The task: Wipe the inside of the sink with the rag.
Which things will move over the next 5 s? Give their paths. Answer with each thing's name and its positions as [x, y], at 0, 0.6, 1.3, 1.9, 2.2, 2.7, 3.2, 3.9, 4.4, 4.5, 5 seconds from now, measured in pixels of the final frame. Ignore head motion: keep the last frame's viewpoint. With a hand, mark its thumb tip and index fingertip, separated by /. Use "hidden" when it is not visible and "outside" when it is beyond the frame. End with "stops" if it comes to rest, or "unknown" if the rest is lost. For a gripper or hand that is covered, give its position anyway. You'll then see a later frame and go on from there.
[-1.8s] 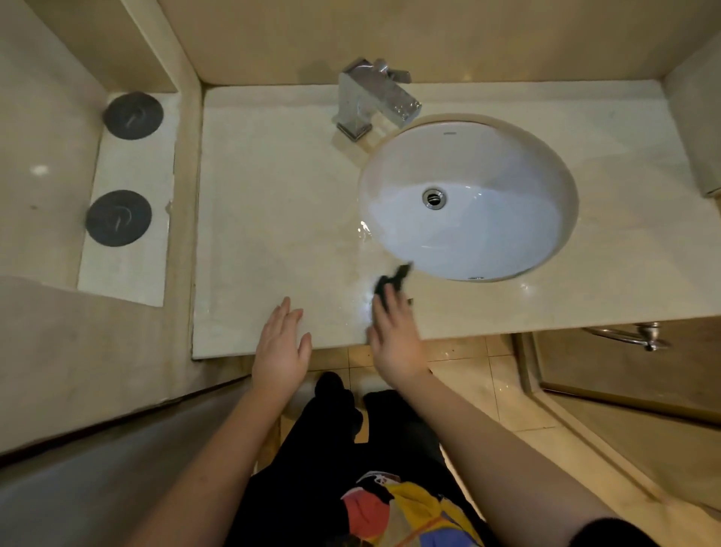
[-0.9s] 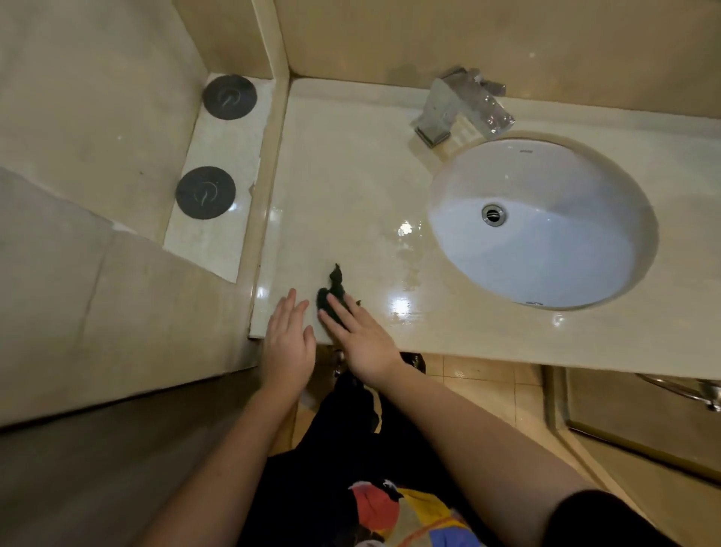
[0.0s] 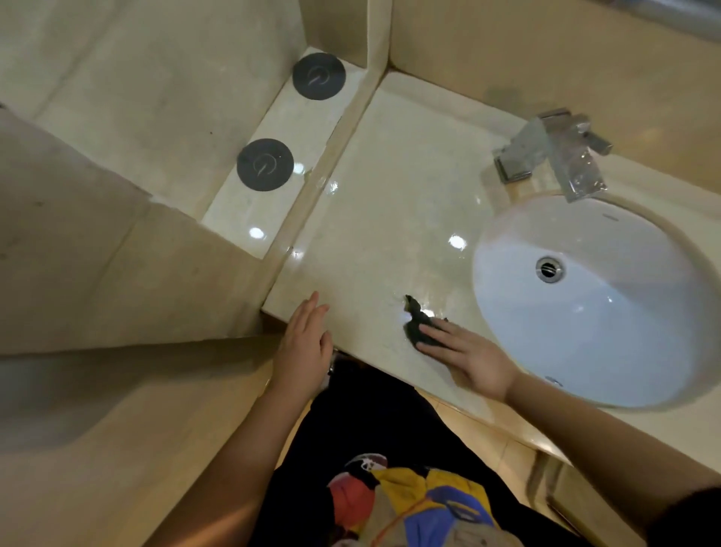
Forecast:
dark green rag: [419, 326] [354, 197] [449, 179] [430, 118] [397, 83] [376, 133] [403, 181] [440, 313] [521, 389] [468, 363] outside
left hand: [324, 333]/[327, 309] [295, 339]/[292, 314] [332, 297]/[331, 274] [371, 221]/[369, 200] [363, 196]/[363, 178] [351, 235]/[351, 222] [363, 248]/[364, 233] [391, 292]/[405, 275] [418, 368]/[437, 352] [428, 366]/[448, 347] [546, 410]/[560, 393]
right hand: [447, 358]/[418, 340] [360, 229]/[346, 200] [453, 213]/[442, 189] [432, 149]/[422, 127] [393, 109]/[383, 86] [386, 162]/[376, 154] [409, 226]/[398, 196] [439, 361]/[428, 331] [488, 419]/[512, 381] [451, 407]/[458, 364] [689, 477]/[716, 457]

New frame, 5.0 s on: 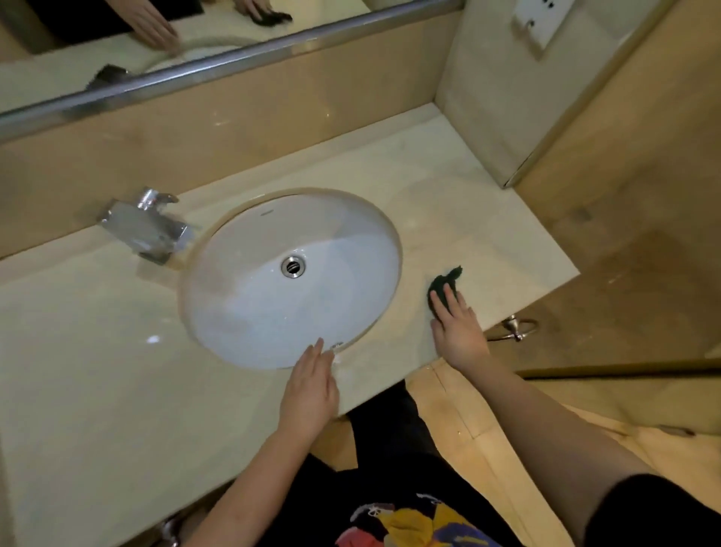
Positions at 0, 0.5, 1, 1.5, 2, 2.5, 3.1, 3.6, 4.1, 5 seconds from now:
dark green rag: [443, 290] [409, 202] [446, 126] [373, 128] [203, 188] [335, 162] [238, 258] [168, 282] [193, 240] [96, 261]
left hand: [326, 379]/[329, 355] [376, 267]/[372, 249] [367, 223]/[363, 207] [301, 239]/[298, 222] [215, 303]/[208, 284] [215, 302]/[210, 282] [179, 338]/[172, 317] [142, 371]/[129, 357] [143, 376]/[126, 356] [135, 379]/[113, 363]
right hand: [436, 316]/[437, 289] [398, 232]/[401, 209] [434, 142]/[439, 127] [355, 146]/[367, 137] [205, 213]/[194, 196] [338, 181]/[331, 163] [269, 278]/[238, 267] [201, 284]/[158, 274] [207, 243]/[210, 233] [69, 272]/[61, 250]

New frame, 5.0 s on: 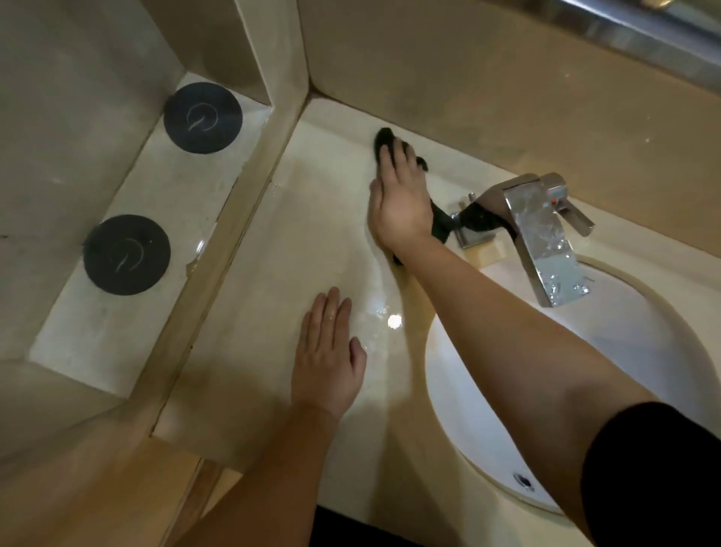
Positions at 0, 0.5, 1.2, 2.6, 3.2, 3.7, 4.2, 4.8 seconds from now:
dark green rag: [408, 186] [354, 154] [288, 329] [460, 475] outside outside outside outside
left hand: [348, 338]/[342, 301] [349, 336]/[341, 302] [220, 415]/[218, 387] [355, 420]/[347, 392] [582, 532]/[569, 495] [542, 521]/[532, 477] [573, 524]/[569, 489] outside/[706, 422]
right hand: [382, 178]/[391, 146] [318, 161]/[311, 129] [247, 366]/[221, 340] [458, 505]/[420, 486] outside/[694, 533] outside/[604, 511] outside outside

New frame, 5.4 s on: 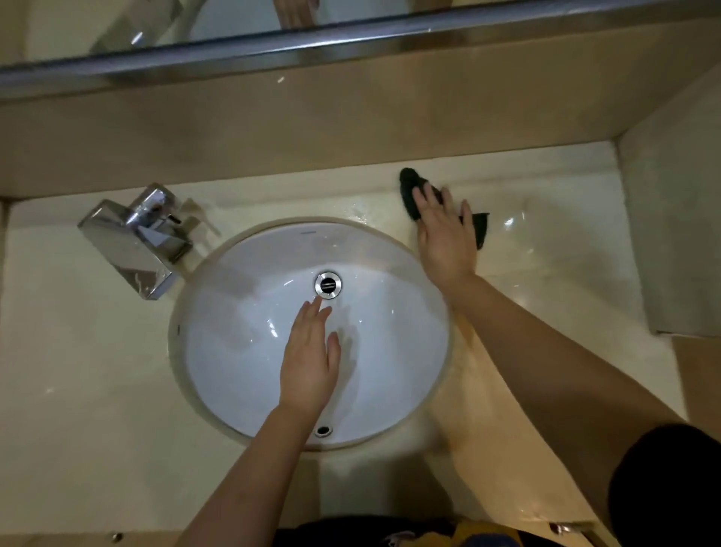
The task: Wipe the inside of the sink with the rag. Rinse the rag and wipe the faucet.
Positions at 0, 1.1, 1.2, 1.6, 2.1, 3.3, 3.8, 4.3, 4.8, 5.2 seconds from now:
dark green rag: [437, 208] [201, 360] [188, 358] [178, 326] [210, 312] [207, 301] [212, 339] [202, 309] [204, 326] [209, 322]
chrome faucet lever: [171, 213] [171, 213] [171, 213] [168, 211] [185, 198] [179, 198] stops
left hand: [332, 332]/[330, 311] [186, 355]/[189, 339] [172, 356]/[174, 349] [170, 336]/[178, 317] [205, 312]/[204, 292] [173, 288]/[176, 289] [202, 290]/[215, 307] [159, 294]/[182, 317] [191, 293]/[210, 299] [200, 312]/[210, 309]
right hand: [425, 221]/[422, 188] [196, 336]/[179, 316] [185, 340]/[171, 320] [167, 221]/[184, 201] [199, 207]/[215, 210] [224, 272]/[240, 283] [209, 290]/[222, 301] [211, 277]/[223, 289] [194, 295]/[190, 297] [210, 311]/[204, 303]

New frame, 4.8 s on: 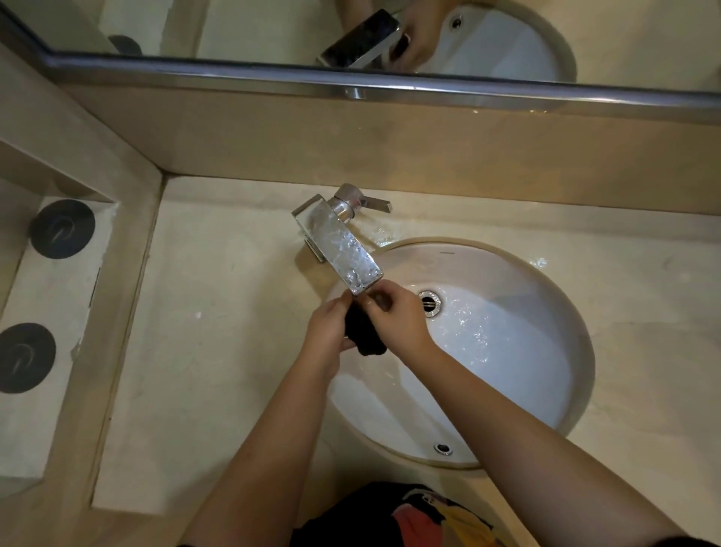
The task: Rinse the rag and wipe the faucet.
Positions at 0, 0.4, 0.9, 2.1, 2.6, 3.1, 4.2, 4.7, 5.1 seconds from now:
dark green rag: [364, 327] [363, 324] [366, 311] [369, 310] [366, 304] [372, 318] [360, 308] [361, 310] [373, 308]
left hand: [354, 294]/[364, 302] [353, 313]/[361, 312] [351, 305]/[355, 297] [343, 304]/[344, 304] [342, 298]/[348, 300] [353, 308]/[359, 307] [326, 323]/[330, 315] [356, 311]/[367, 294] [351, 308]/[354, 306]
right hand: [363, 297]/[361, 298] [370, 314]/[362, 305] [380, 297]/[380, 294] [396, 315]/[385, 311] [378, 281]/[376, 280] [396, 308]/[383, 305] [402, 285]/[395, 284] [357, 310]/[353, 306] [392, 283]/[390, 281]

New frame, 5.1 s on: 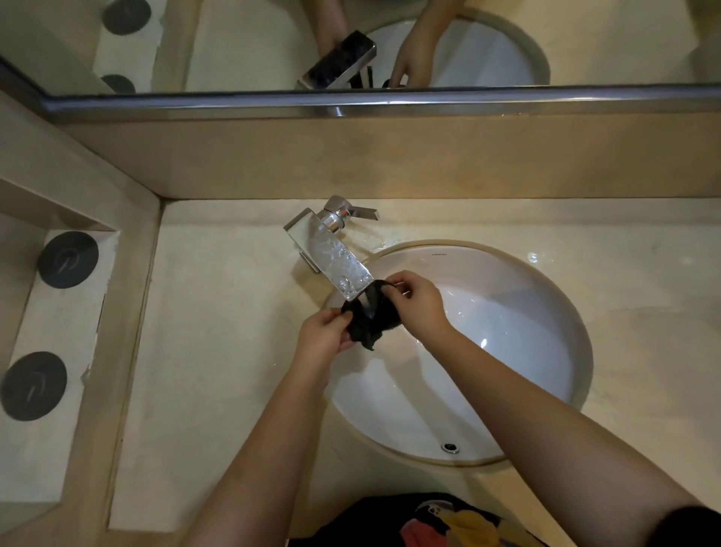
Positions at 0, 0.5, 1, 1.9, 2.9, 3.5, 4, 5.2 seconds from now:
dark green rag: [370, 314] [373, 318] [351, 316] [351, 311] [354, 315] [361, 311] [356, 310] [362, 313]
left hand: [348, 315]/[352, 313] [366, 310]/[373, 298] [339, 327]/[342, 300] [327, 323]/[325, 306] [352, 301]/[351, 299] [352, 315]/[345, 300] [365, 323]/[353, 300] [338, 300]/[341, 293]
right hand: [386, 287]/[384, 286] [397, 311]/[380, 281] [377, 305]/[372, 296] [377, 302]/[370, 301] [361, 307]/[355, 307] [368, 322]/[363, 301] [365, 297]/[364, 295] [372, 289]/[370, 289]

